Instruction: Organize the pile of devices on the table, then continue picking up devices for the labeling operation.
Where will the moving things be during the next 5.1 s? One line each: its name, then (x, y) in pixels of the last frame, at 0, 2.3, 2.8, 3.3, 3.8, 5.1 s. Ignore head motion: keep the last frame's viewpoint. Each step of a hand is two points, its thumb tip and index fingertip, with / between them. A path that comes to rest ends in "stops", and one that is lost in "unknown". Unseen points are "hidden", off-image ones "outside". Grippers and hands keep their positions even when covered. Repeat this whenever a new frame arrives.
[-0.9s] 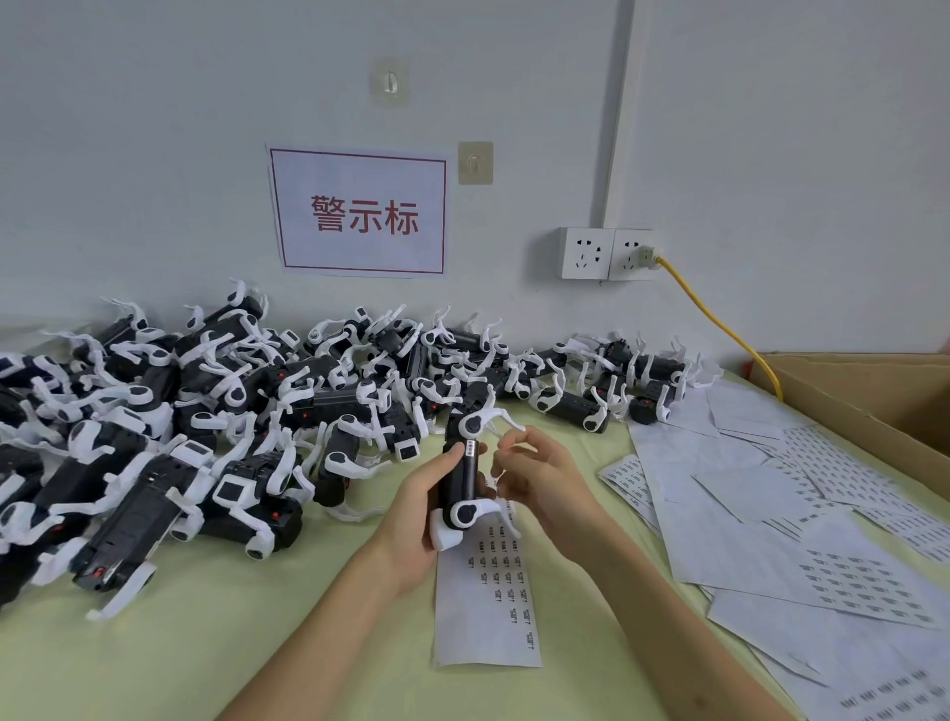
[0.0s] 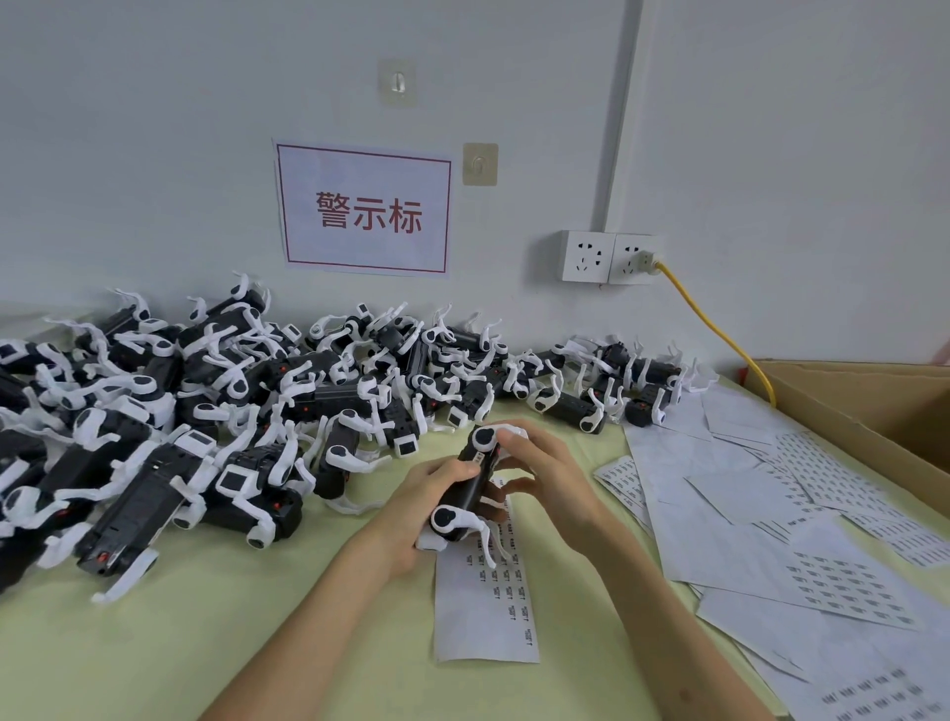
black and white robot dog toy: (335, 455) (369, 365) (460, 422) (445, 435) (478, 440) (467, 426)
left hand: (485, 468)/(490, 479) (448, 470)/(471, 471) (427, 414)/(468, 447) (456, 430)/(471, 425) (471, 441)/(490, 456) (432, 444)/(466, 444)
right hand: (499, 432)/(483, 438) (417, 357)/(395, 377) (505, 426)/(478, 443) (481, 440)/(478, 409) (484, 437)/(486, 434) (499, 434)/(497, 416)

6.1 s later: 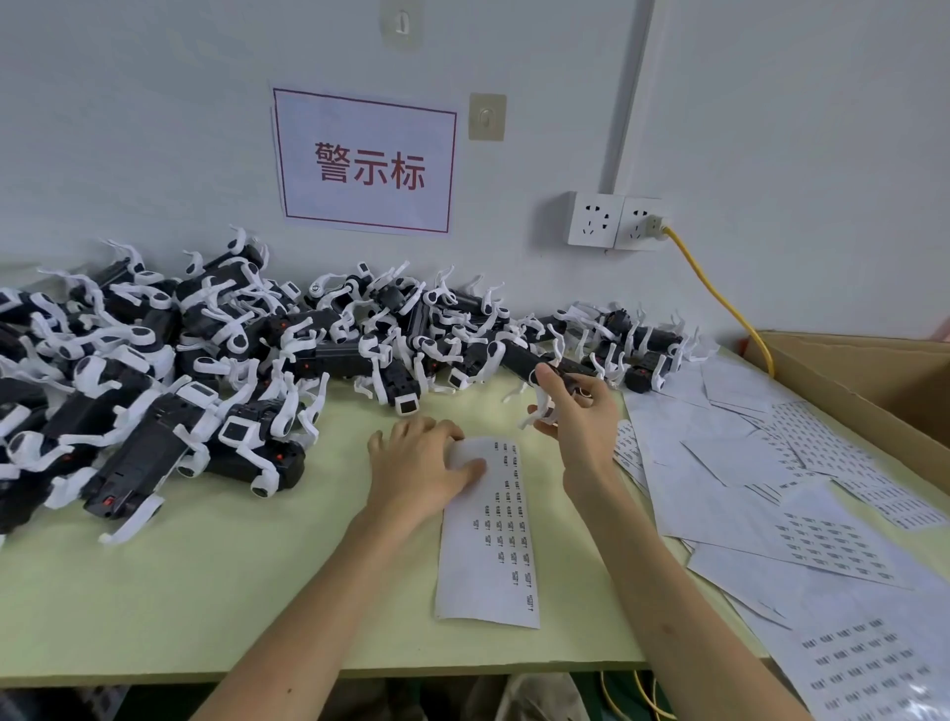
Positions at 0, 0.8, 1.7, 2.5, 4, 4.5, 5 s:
black and white robot dog toy: (527, 366) (519, 390) (505, 385) (505, 385) (505, 385) (505, 385) (516, 365)
narrow white label sheet: (487, 529) (460, 496) (482, 495) (462, 493) (448, 518) stops
left hand: (485, 457)/(461, 433) (459, 413)/(447, 374) (469, 422)/(479, 406) (469, 439)/(481, 420) (474, 419)/(497, 389) (465, 421)/(482, 406) (437, 428)/(462, 422)
right hand: (537, 369)/(556, 379) (513, 396)/(541, 384) (478, 404)/(488, 386) (507, 392)/(504, 401) (494, 396)/(492, 403) (473, 415)/(543, 357) (543, 364)/(570, 356)

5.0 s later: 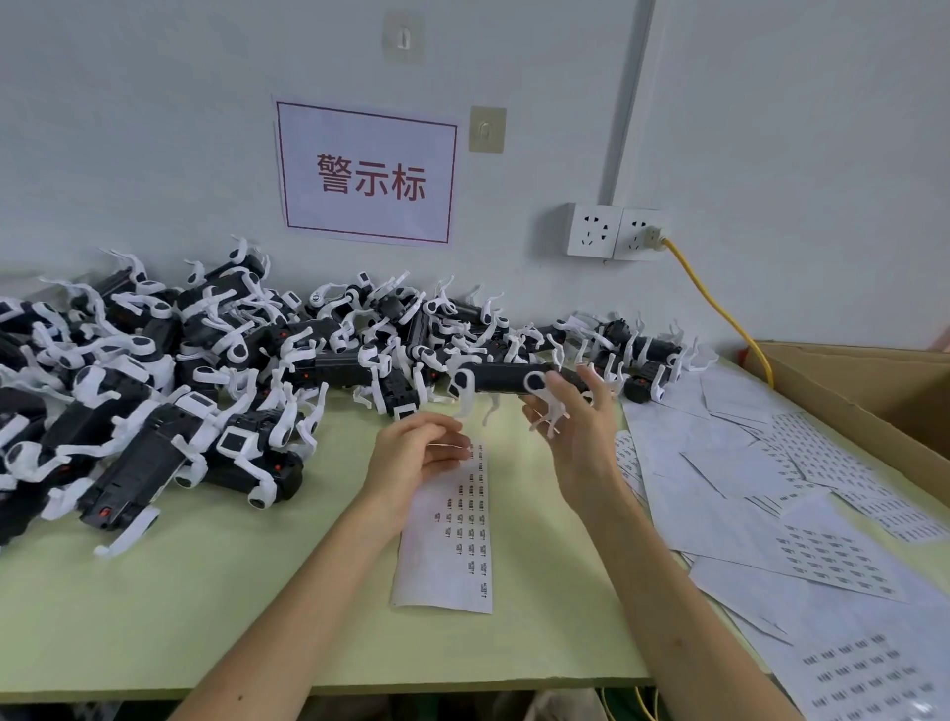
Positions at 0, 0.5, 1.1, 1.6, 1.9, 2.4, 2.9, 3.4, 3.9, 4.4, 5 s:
black and white robot dog toy: (512, 379) (496, 411) (524, 389) (477, 418) (461, 432) (469, 439) (471, 443) (463, 446) (458, 453) (461, 454) (458, 468)
small printed sticker: hidden hidden hidden (540, 376) (495, 406) (485, 408) (484, 408) (483, 408) (484, 409) (479, 410) (474, 422)
left hand: (436, 438)/(460, 433) (464, 436)/(476, 437) (421, 392)/(463, 421) (466, 440)/(482, 414) (441, 401)/(473, 411) (457, 407)/(479, 407) (456, 406)/(479, 405) (458, 406)/(480, 404) (458, 407)/(478, 406) (445, 397)/(483, 407) (460, 408)/(493, 429)
right hand: (541, 375)/(569, 367) (460, 440)/(503, 372) (549, 386)/(532, 357) (530, 388)/(537, 372) (500, 411)/(499, 417) (485, 410)/(484, 423) (484, 413)/(483, 424) (484, 414)/(481, 425) (484, 415)/(486, 427) (478, 407)/(487, 437) (470, 421)/(494, 454)

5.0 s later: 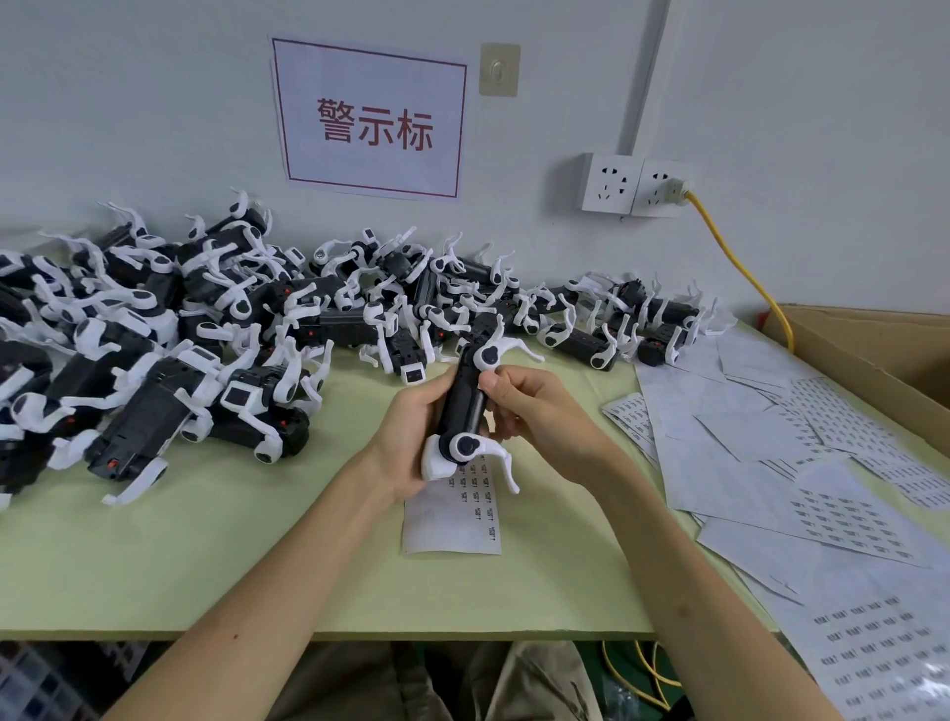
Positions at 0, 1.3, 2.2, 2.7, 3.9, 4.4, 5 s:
black and white robot dog toy: (465, 401) (454, 398) (482, 403) (477, 371) (476, 363) (479, 362) (477, 372)
small printed sticker: (482, 379) (473, 373) (519, 378) (496, 381) (497, 367) (500, 367) hidden
left hand: (467, 365)/(502, 387) (448, 362)/(485, 376) (457, 356)/(512, 387) (474, 373)/(459, 365) (464, 362)/(456, 365) (471, 363)/(457, 357) (397, 339)/(447, 350)
right hand: (479, 378)/(503, 412) (469, 402)/(489, 408) (517, 353)/(491, 377) (503, 368)/(495, 366) (500, 376)/(500, 352) (505, 374)/(504, 357) (511, 360)/(479, 384)

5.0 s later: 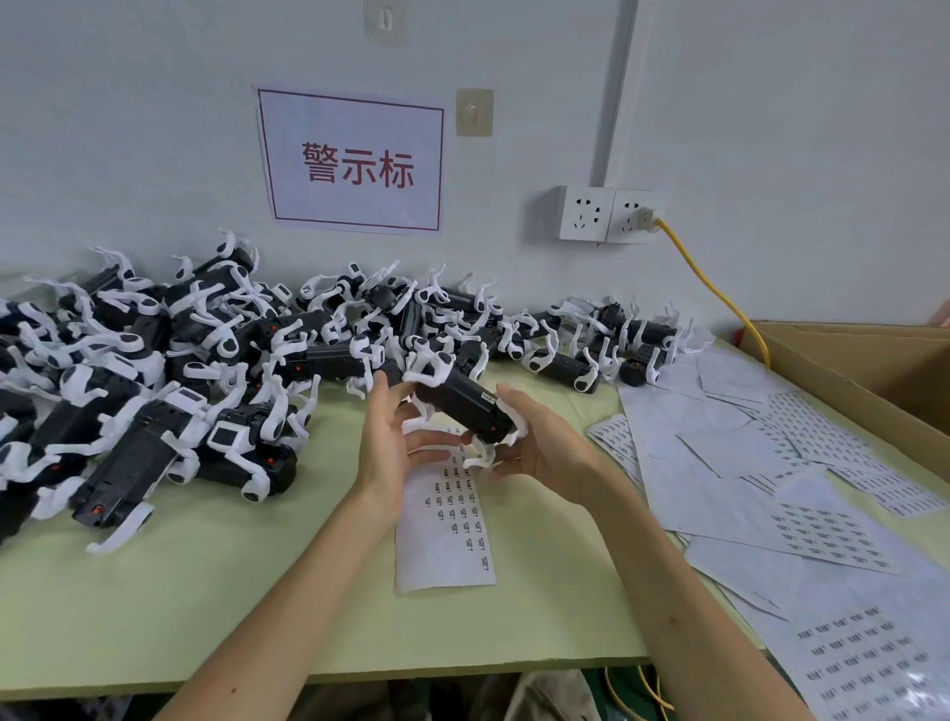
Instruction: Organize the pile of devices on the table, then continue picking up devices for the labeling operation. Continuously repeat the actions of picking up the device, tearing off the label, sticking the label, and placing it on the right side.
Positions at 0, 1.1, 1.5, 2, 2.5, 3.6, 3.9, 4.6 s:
black and white robot dog toy: (384, 372) (384, 372) (378, 376) (436, 368) (443, 380) (429, 398) (436, 415) (416, 378)
black and white robot dog toy: (321, 361) (321, 361) (321, 361) (364, 404) (370, 387) stops
left hand: (381, 373)/(432, 381) (430, 409)/(456, 442) (358, 386)/(373, 423) (348, 399)/(361, 420) (450, 430)/(433, 390) (433, 415)/(415, 397) (440, 421)/(430, 406) (397, 386)/(408, 396)
right hand: (494, 389)/(464, 413) (499, 371)/(499, 359) (378, 411)/(403, 379) (445, 344)/(446, 330) (431, 376)/(443, 342) (430, 391)/(442, 395) (437, 386)/(450, 407) (429, 403)/(431, 367)

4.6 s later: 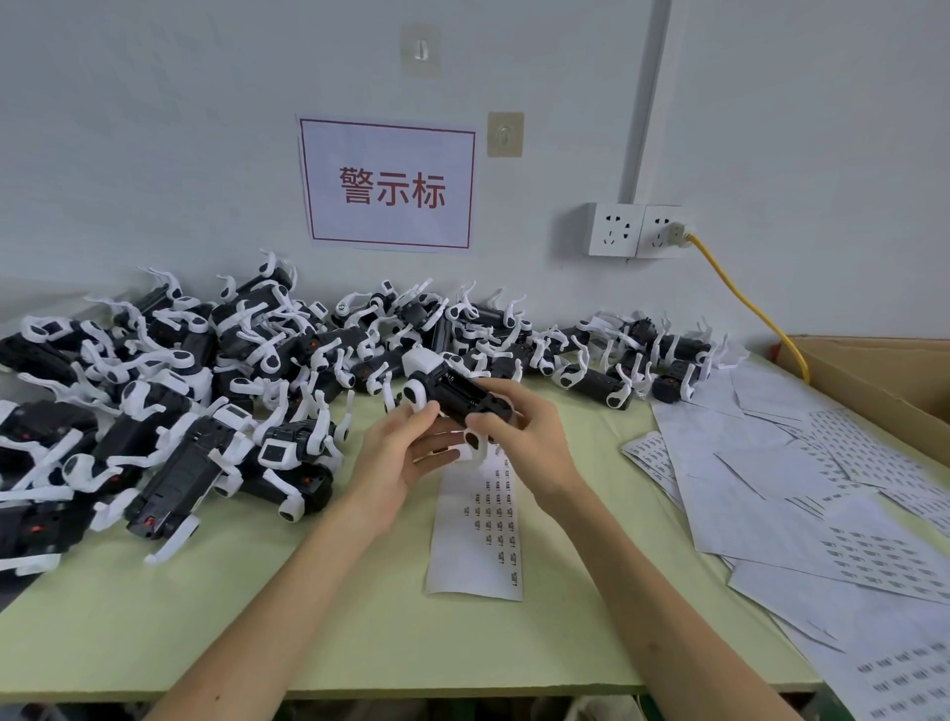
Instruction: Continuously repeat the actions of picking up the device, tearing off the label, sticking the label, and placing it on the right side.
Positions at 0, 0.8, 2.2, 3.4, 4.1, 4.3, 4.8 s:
black and white robot dog toy: (457, 395) (524, 401) stops
narrow white label sheet: (477, 520) (461, 579) (488, 512) (440, 520) (435, 528) (433, 534) (434, 541)
small printed sticker: hidden hidden hidden (471, 421) (495, 393) (484, 398) (476, 408)
left hand: (436, 403)/(446, 412) (493, 492)/(485, 457) (454, 432)/(446, 402) (449, 447)/(453, 410) (437, 436)/(424, 385) (438, 433)/(450, 390) (456, 440)/(478, 417)
right hand: (467, 419)/(468, 384) (524, 405)/(522, 399) (460, 432)/(457, 407) (480, 426)/(475, 435) (506, 404)/(493, 388) (498, 414)/(478, 392) (485, 423)/(475, 403)

